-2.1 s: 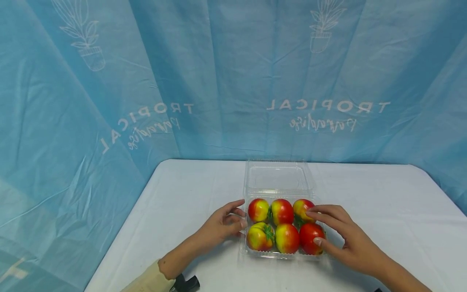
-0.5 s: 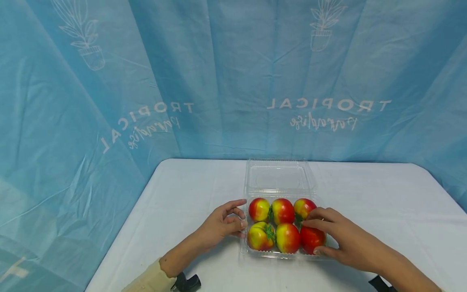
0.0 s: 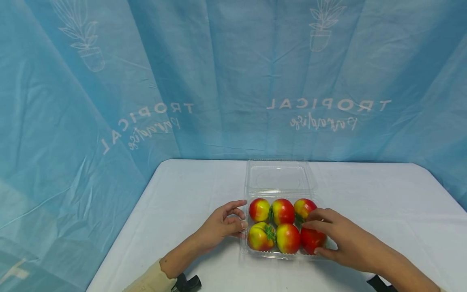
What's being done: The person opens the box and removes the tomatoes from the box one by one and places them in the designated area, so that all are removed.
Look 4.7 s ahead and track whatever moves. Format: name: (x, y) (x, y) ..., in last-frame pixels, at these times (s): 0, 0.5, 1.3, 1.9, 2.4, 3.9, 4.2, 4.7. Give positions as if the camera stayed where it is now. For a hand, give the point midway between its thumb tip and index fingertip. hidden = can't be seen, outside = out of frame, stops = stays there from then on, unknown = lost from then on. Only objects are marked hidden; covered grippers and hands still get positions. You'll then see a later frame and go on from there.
red tomato: (313, 238) (314, 238) (318, 235) (322, 228) (327, 219) (339, 196) stops
right hand: (303, 242) (303, 241) (308, 236) (313, 228) (322, 219) (337, 195) stops

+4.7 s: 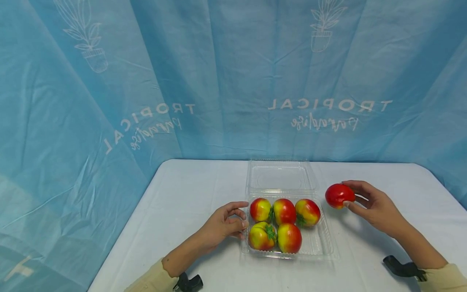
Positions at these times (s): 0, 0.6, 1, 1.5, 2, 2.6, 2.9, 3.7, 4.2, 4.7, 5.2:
right hand: (336, 195) (335, 197) (335, 199) (336, 200) (336, 199) (334, 197) (332, 197) (319, 203) (311, 208) (306, 212) (304, 215)

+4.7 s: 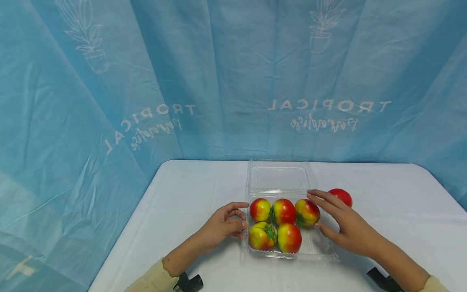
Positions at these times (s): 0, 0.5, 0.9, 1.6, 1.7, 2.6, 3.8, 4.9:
red and yellow tomato: (307, 213) (307, 213) (308, 213) (309, 215) (309, 215) (314, 210) (332, 201) (350, 191)
right hand: (305, 212) (303, 215) (302, 218) (302, 219) (303, 219) (308, 212) (324, 203) (338, 195)

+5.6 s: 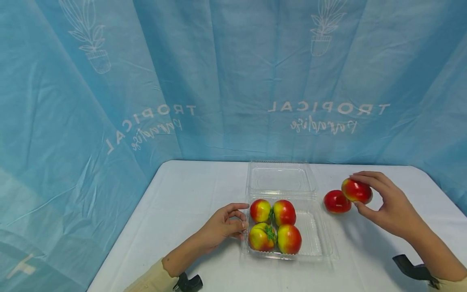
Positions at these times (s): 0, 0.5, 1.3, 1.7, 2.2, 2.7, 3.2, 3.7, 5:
red and yellow tomato: (357, 191) (362, 190) (366, 194) (366, 196) stops
right hand: (345, 194) (350, 193) (354, 196) (355, 197) (352, 201) (353, 202) (351, 202) (351, 201) (339, 200)

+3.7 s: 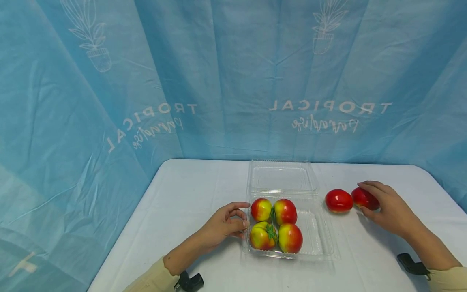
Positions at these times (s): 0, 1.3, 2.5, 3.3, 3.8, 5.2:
right hand: (352, 201) (341, 200) (317, 212) (299, 224) (288, 230) (276, 239)

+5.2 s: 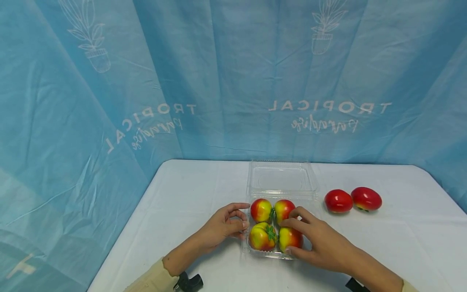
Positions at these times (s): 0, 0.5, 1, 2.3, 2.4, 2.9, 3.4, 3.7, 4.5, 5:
red and yellow tomato: (291, 238) (291, 238) (292, 237) (302, 227) (304, 227) (306, 223) (313, 217) (318, 212) (339, 198) (347, 194)
right hand: (276, 239) (278, 238) (280, 237) (292, 228) (294, 226) (297, 222) (303, 217) (309, 213) (332, 198) (340, 195)

